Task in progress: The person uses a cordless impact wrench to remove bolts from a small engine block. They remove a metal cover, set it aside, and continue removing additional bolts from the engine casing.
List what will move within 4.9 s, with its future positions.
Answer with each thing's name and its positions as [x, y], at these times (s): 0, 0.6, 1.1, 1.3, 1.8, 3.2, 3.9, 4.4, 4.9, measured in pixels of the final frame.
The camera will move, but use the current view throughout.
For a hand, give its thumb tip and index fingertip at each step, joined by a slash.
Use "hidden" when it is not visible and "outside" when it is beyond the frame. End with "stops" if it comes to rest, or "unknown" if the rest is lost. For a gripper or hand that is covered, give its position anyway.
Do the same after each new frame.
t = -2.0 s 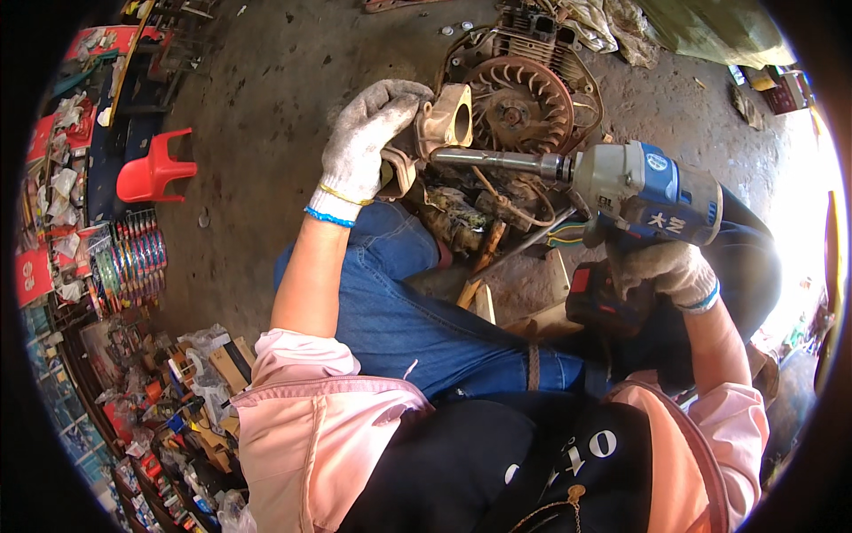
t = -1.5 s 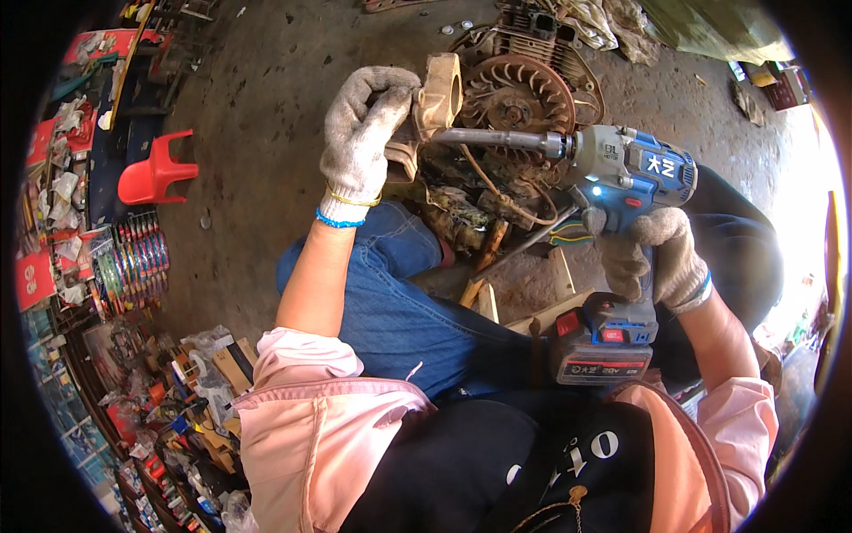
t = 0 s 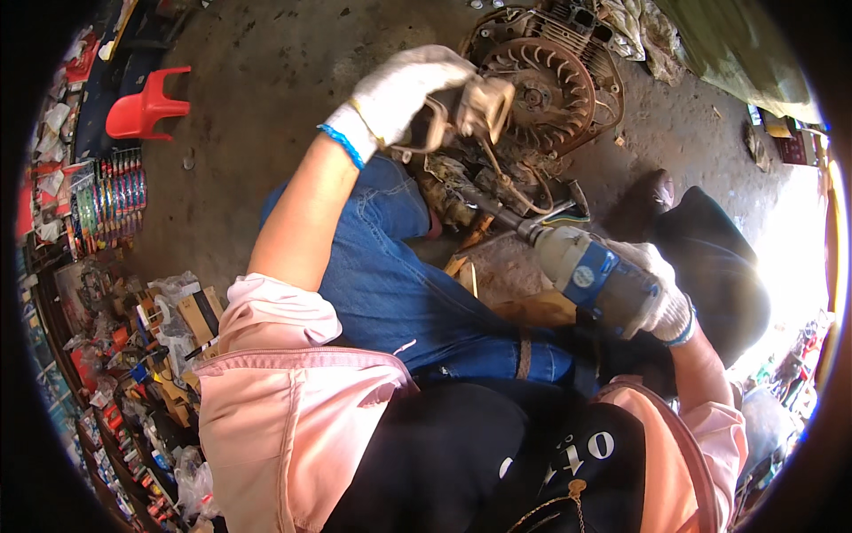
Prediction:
blue and grey cordless impact wrench: [588, 273] [651, 234] [651, 231] [656, 226] [660, 220] [668, 220] [639, 236] [604, 271] [629, 223]
metal cover with triangular flange: [485, 107] [485, 96] [487, 94] [491, 86] [489, 88] [469, 78] [457, 92] [472, 94] [471, 71]
cast metal manifold with square port: [433, 123] [424, 111] [426, 109] [429, 107] [430, 113] [407, 102] [393, 108] [406, 110] [411, 97]
left hand: [467, 65]/[483, 72] [443, 60]/[460, 59] [444, 57]/[459, 55] [446, 53]/[461, 50] [452, 53]/[464, 56] [412, 38]/[432, 38] [405, 41]/[429, 47] [422, 49]/[442, 60] [416, 33]/[436, 46]
right hand: [593, 314]/[585, 242] [604, 283]/[603, 235] [610, 279]/[604, 234] [621, 275]/[605, 237] [629, 280]/[607, 250] [634, 284]/[611, 243] [617, 295]/[613, 248] [606, 309]/[603, 236] [600, 294]/[588, 252]

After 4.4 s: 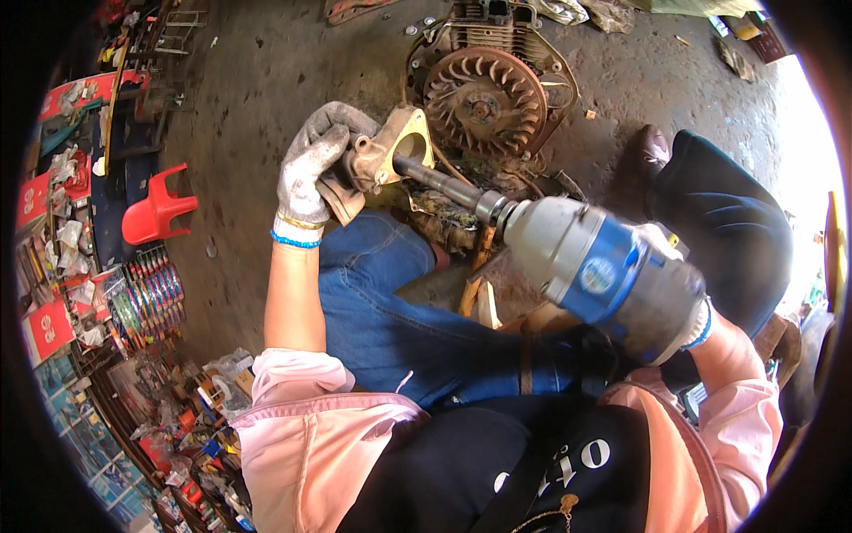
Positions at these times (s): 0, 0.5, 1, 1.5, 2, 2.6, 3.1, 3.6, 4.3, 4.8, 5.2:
blue and grey cordless impact wrench: [592, 266] [611, 205] [606, 225] [631, 181] [602, 152] [599, 234] stops
metal cover with triangular flange: [395, 147] [386, 126] [382, 146] [389, 167] [408, 172] [432, 172] [459, 196] [474, 156] [576, 134] [550, 141] [549, 142]
cast metal manifold with square port: [342, 187] [341, 173] [328, 158] [340, 156] [347, 163] [378, 158] [415, 176] [430, 169] [446, 182] hidden hidden
long steel bolt: hidden hidden hidden hidden hidden hidden hidden hidden [530, 133] [508, 164] [516, 156]
left hand: [333, 127]/[358, 127] [322, 116]/[347, 116] [291, 120]/[325, 112] [310, 117]/[329, 108] [312, 125]/[332, 117] [345, 116]/[370, 107] [389, 133]/[412, 128] [403, 114]/[419, 106] [461, 123]/[471, 110] [500, 184]/[500, 158] [502, 180]/[494, 163]
right hand: [588, 315]/[570, 237] [586, 297]/[568, 254] [591, 288]/[584, 242] [601, 235]/[595, 206] [593, 177]/[612, 158] [482, 170]/[464, 145] [498, 214]/[485, 190] [528, 201]/[521, 115] [557, 165]/[566, 129] [546, 178]/[558, 120] [548, 177]/[560, 118]

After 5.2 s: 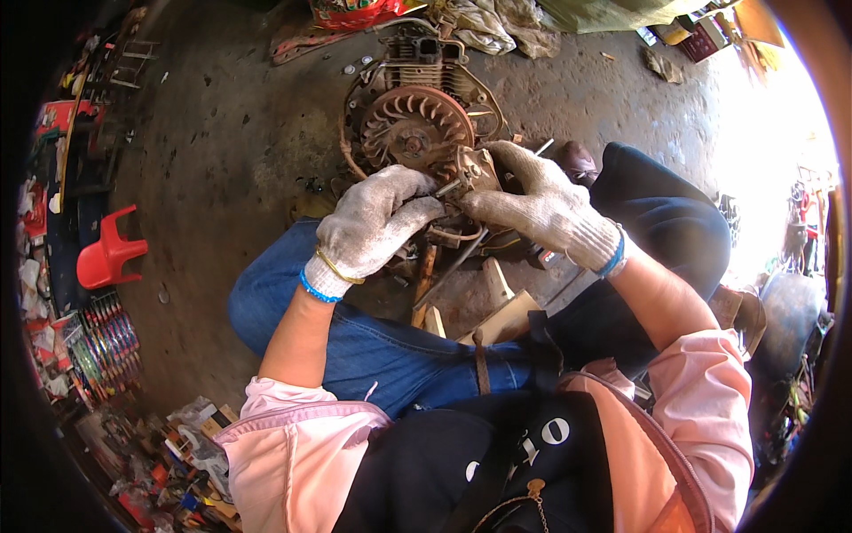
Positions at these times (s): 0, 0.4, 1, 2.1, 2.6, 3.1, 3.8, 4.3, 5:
metal cover with triangular flange: [475, 173] [466, 183] [453, 197] [445, 187] [482, 187] [496, 185] [527, 147] [682, 58] [659, 275]
cast metal manifold with square port: hidden hidden hidden [466, 207] [460, 216] [471, 195] [503, 153] [670, 63] [651, 278]
long steel bolt: [446, 189] [473, 183] hidden hidden hidden hidden hidden hidden hidden
left hand: [434, 212]/[427, 197] [447, 198]/[442, 197] [486, 223]/[470, 175] [444, 204]/[454, 171] [425, 192]/[442, 166] [415, 211]/[436, 159] [434, 246]/[454, 188] [439, 254]/[446, 217] [421, 269]/[424, 249]
right hand: [475, 206]/[485, 150] [465, 212]/[473, 174] [471, 196]/[469, 170] [460, 242]/[465, 155] [500, 189]/[477, 182] [494, 216]/[480, 184] [522, 165]/[515, 141] [691, 91]/[676, 67] [655, 275]/[657, 273]

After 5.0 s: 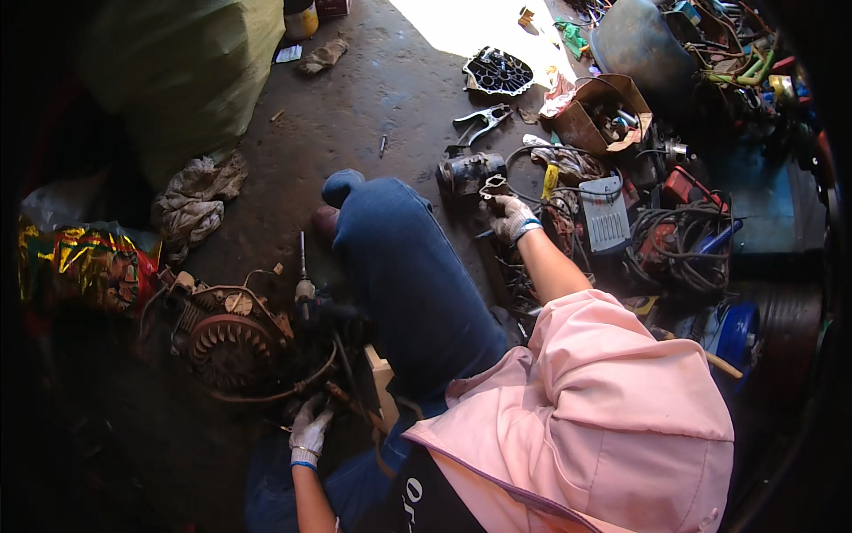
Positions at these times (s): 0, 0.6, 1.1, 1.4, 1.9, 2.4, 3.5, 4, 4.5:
metal cover with triangular flange: [494, 191] [515, 90] hidden hidden hidden hidden hidden hidden hidden
left hand: [329, 413]/[320, 396] [338, 406]/[328, 390] [310, 412]/[300, 392] [266, 435]/[252, 412] [269, 438]/[254, 419] [284, 441]/[273, 423] [288, 442]/[276, 424] [312, 432]/[293, 409] [289, 411]/[288, 408]
right hand: [491, 195]/[491, 191] [521, 88]/[516, 90] [480, 210]/[473, 205] [442, 94]/[429, 80] [328, 271]/[321, 264] [298, 296]/[295, 280] [270, 326]/[259, 302] [306, 306]/[302, 291] [250, 296]/[244, 271]

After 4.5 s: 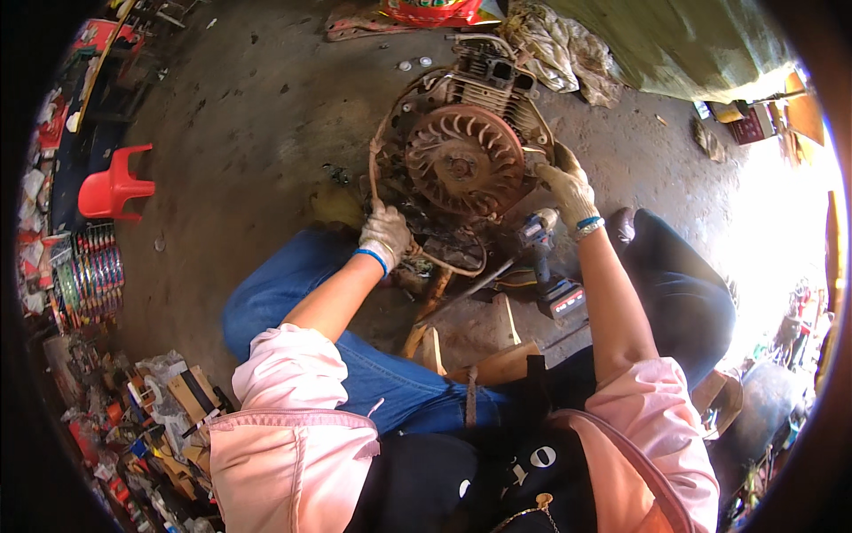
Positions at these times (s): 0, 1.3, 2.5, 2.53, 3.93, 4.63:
small engine block with rusty flywheel: [469, 147] [478, 139] [435, 195] [436, 196] [454, 193] [444, 156]
dirty tan cable: [374, 187] [357, 130] stops
left hand: [389, 234]/[389, 230] [481, 129]/[465, 105] [388, 224]/[375, 200] [385, 220]/[371, 196] [396, 172]/[393, 152] [403, 212]/[385, 199]
right hand: [538, 166]/[548, 144] [522, 98]/[509, 79] [489, 199]/[501, 142] [489, 200]/[501, 142] [479, 202]/[504, 162] [486, 114]/[472, 78]

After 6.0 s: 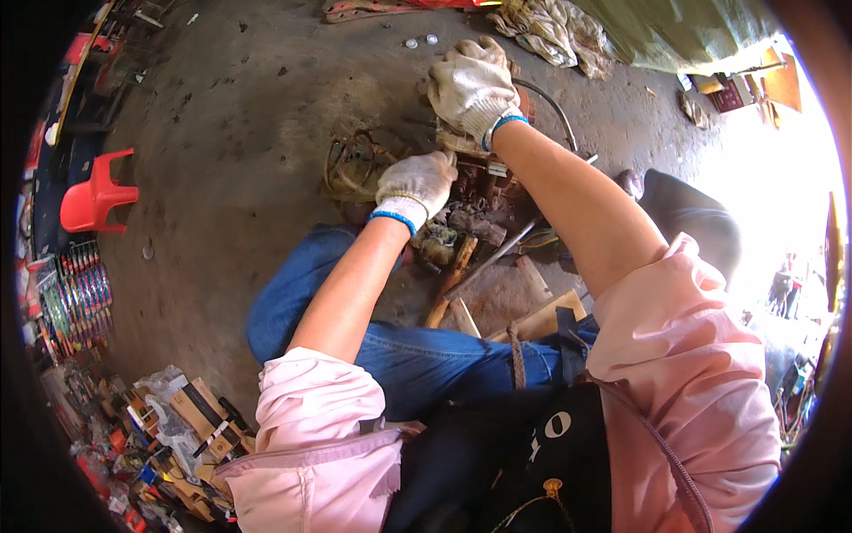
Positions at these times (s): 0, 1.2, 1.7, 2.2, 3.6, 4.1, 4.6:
blue and grey cordless impact wrench: [562, 227] [562, 227] hidden hidden [548, 198] [615, 200] [605, 233]
small engine block with rusty flywheel: [479, 160] [482, 138] [480, 130] [486, 133] [519, 107] [536, 119] [557, 129]
left hand: [461, 179]/[446, 181] [244, 211]/[238, 194] [455, 73]/[456, 65] [455, 74]/[455, 74] [500, 95]/[489, 64] [565, 107]/[559, 98] [582, 102]/[585, 80]
right hand: [436, 84]/[447, 77] [529, 108]/[560, 72] [524, 114]/[529, 103] [510, 101]/[516, 84] [548, 221]/[563, 198] [594, 223]/[594, 217] [591, 258]/[602, 236]

